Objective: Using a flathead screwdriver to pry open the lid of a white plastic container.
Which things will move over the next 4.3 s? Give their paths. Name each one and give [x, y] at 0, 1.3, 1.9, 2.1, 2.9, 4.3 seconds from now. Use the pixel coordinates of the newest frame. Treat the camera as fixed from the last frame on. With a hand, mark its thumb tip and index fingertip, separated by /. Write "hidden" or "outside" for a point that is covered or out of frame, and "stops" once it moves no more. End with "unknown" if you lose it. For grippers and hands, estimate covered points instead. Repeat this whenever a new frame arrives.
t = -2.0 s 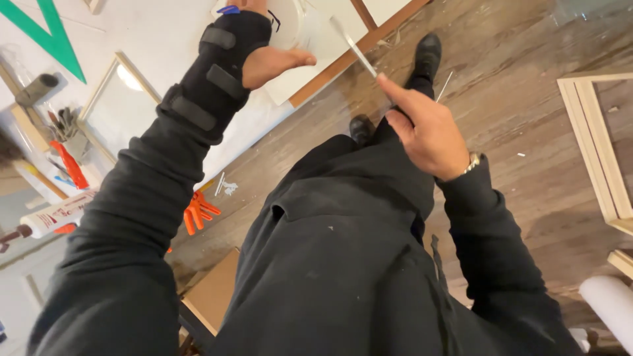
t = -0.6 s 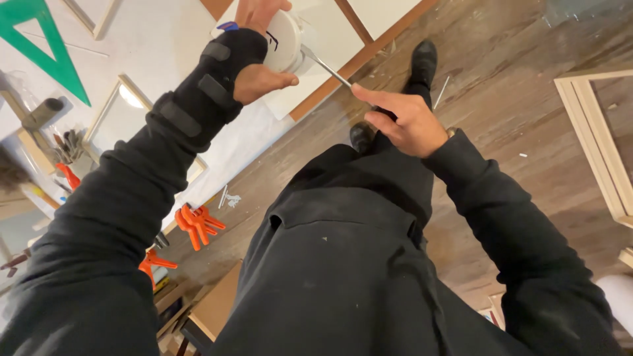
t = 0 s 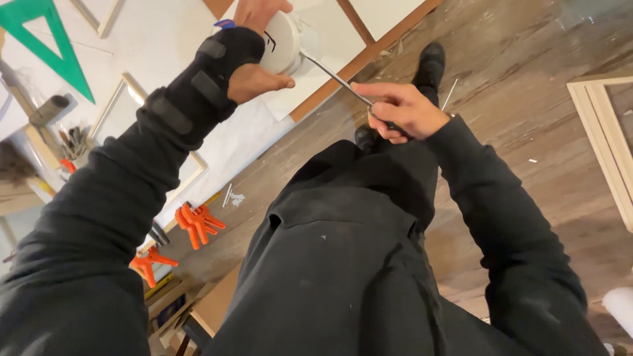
white plastic container with lid: [277, 44] [287, 47] [299, 60] [294, 50] [290, 54] [285, 63]
left hand: [289, 81]/[285, 10] [300, 81]/[292, 15] [309, 96]/[295, 16] [310, 85]/[296, 18] [304, 86]/[298, 21] [293, 97]/[298, 33]
right hand: [374, 109]/[353, 86] [379, 137]/[365, 101] [377, 133]/[367, 92] [378, 142]/[368, 104] [373, 137]/[360, 94] [372, 122]/[361, 93]

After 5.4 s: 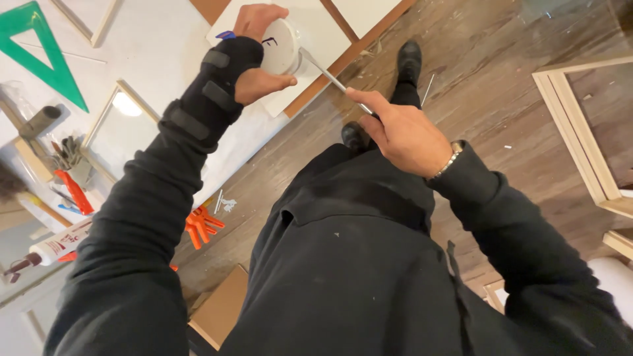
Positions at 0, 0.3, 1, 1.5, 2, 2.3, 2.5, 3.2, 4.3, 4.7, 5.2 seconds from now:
flathead screwdriver with black and yellow handle: [343, 89] [332, 81] [332, 91] [341, 92] [343, 96] [338, 90] [335, 77] [334, 86] [331, 86] [339, 83] [335, 78]
white plastic container with lid: [276, 47] [275, 46] [276, 49] [272, 56] [269, 54] [270, 51] [264, 48] [266, 40] [269, 47] stops
left hand: [291, 78]/[279, 18] [291, 77]/[280, 16] [290, 84]/[278, 21] [287, 79]/[276, 16] [279, 81]/[276, 18] [272, 82]/[276, 40] [273, 88]/[282, 59] [286, 80]/[285, 36] [282, 80]/[272, 16] [278, 83]/[275, 17] [276, 86]/[277, 21]
right hand: [365, 121]/[352, 88] [360, 120]/[349, 82] [361, 120]/[346, 97] [365, 113]/[352, 86] [365, 109]/[345, 91] [361, 110]/[347, 88] [353, 102]/[340, 77] [361, 116]/[346, 81] [360, 108]/[339, 92] [362, 111]/[345, 87] [348, 106]/[338, 84]

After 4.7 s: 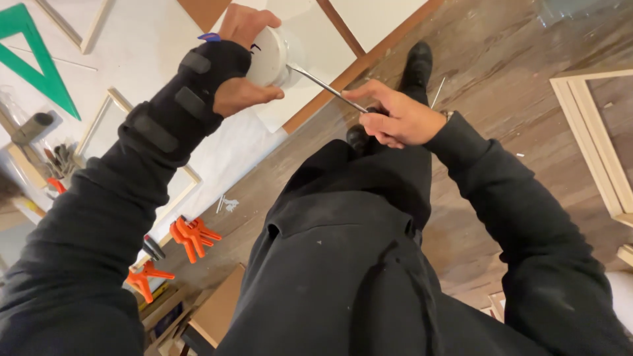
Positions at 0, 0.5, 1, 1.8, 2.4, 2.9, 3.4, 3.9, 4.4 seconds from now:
flathead screwdriver with black and yellow handle: [341, 97] [338, 92] [334, 94] [342, 95] [339, 88] [393, 60] outside outside hidden
white plastic container with lid: [269, 57] [268, 61] [269, 51] [272, 45] [271, 48] [263, 49] [264, 63] [270, 70] [260, 65]
left hand: [277, 93]/[274, 26] [274, 97]/[275, 30] [281, 86]/[265, 21] [291, 79]/[275, 12] [287, 82]/[270, 17] [283, 83]/[265, 13] [303, 107]/[275, 25] [295, 119]/[280, 48] [268, 91]/[254, 28]
right hand: [365, 122]/[346, 96] [350, 117]/[340, 95] [348, 130]/[343, 100] [355, 132]/[348, 99] [359, 121]/[354, 90] [408, 102]/[408, 68] outside [293, 105]/[240, 19] [263, 95]/[241, 19]

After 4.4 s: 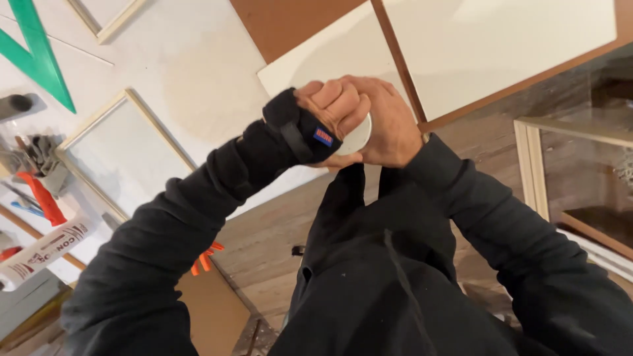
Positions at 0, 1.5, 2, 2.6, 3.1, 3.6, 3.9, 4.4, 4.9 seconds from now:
flathead screwdriver with black and yellow handle: hidden hidden hidden hidden hidden outside [540, 151] [439, 195] [442, 199]
white plastic container with lid: [351, 129] [330, 111] [324, 102] [327, 106] [334, 113] [339, 113] [336, 102] [342, 102] [329, 95]
left hand: [355, 156]/[360, 96] [347, 118]/[326, 85] [321, 102]/[301, 115] [353, 123]/[330, 72] [344, 148]/[351, 80] [343, 153]/[349, 82] [335, 142]/[347, 71] [338, 133]/[352, 73] [331, 132]/[326, 78]
right hand: [338, 151]/[345, 83] [320, 126]/[334, 98] [326, 110]/[332, 102] [328, 121]/[341, 71] unknown

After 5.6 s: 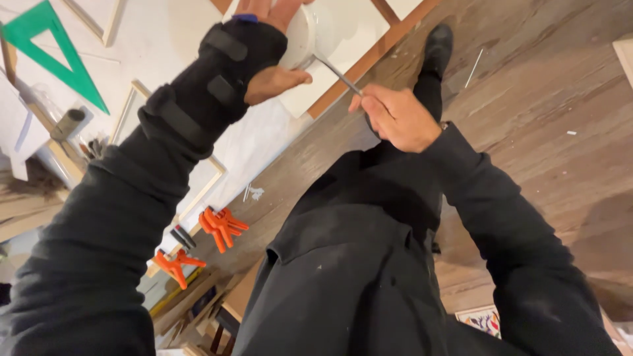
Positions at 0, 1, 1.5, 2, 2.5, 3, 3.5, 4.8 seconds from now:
flathead screwdriver with black and yellow handle: [356, 91] [352, 89] [354, 86] [344, 97] [336, 100] [338, 98] [344, 87] [340, 91]
white plastic container with lid: [295, 38] [296, 47] [298, 50] [303, 40] [297, 36] [298, 42] [298, 40] [273, 48]
left hand: [307, 76]/[303, 3] [296, 89]/[308, 16] [299, 92]/[308, 15] [305, 82]/[307, 5] [314, 69]/[297, 5] [317, 80]/[302, 10] [315, 67]/[299, 15] [313, 86]/[282, 20]
right hand: [364, 103]/[359, 107] [355, 93]/[364, 96] [350, 90]/[371, 95] [348, 104]/[364, 133] [336, 106]/[343, 123] [343, 106]/[349, 124] [345, 93]/[348, 102] [337, 100]/[352, 112]

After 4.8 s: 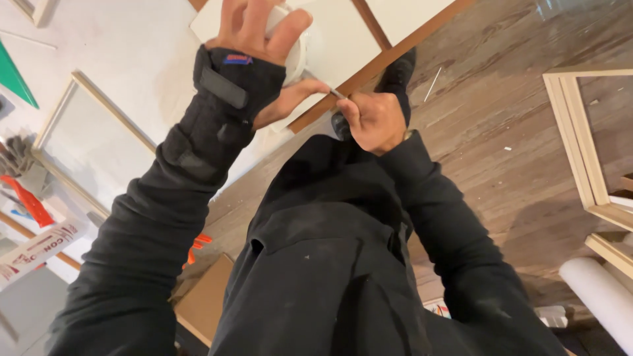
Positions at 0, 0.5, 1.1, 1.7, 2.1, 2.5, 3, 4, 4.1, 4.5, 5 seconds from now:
flathead screwdriver with black and yellow handle: [340, 96] [356, 100] [339, 109] [348, 103] [358, 97] [333, 114] [355, 98] [342, 105] [340, 106] [346, 103] [346, 105]
white plastic container with lid: [284, 49] [295, 53] [298, 56] [292, 54] [290, 59] [289, 62] [288, 52] [302, 56] [300, 53] [303, 54] [299, 59]
left hand: [319, 90]/[299, 23] [319, 97]/[318, 45] [326, 98]/[322, 42] [336, 98]/[310, 18] [323, 98]/[308, 40] [321, 93]/[303, 43] [335, 103]/[315, 21] [324, 99]/[307, 27] [326, 100]/[308, 27] [322, 97]/[310, 28] [322, 103]/[308, 33]
right hand: [337, 105]/[349, 117] [350, 101]/[372, 109] [339, 116]/[344, 131] [348, 107]/[359, 119] [352, 102]/[379, 110] [336, 118]/[342, 136] [353, 101]/[377, 114] [344, 109]/[354, 127] [344, 111]/[356, 137] [345, 107]/[359, 121] [341, 114]/[352, 131]

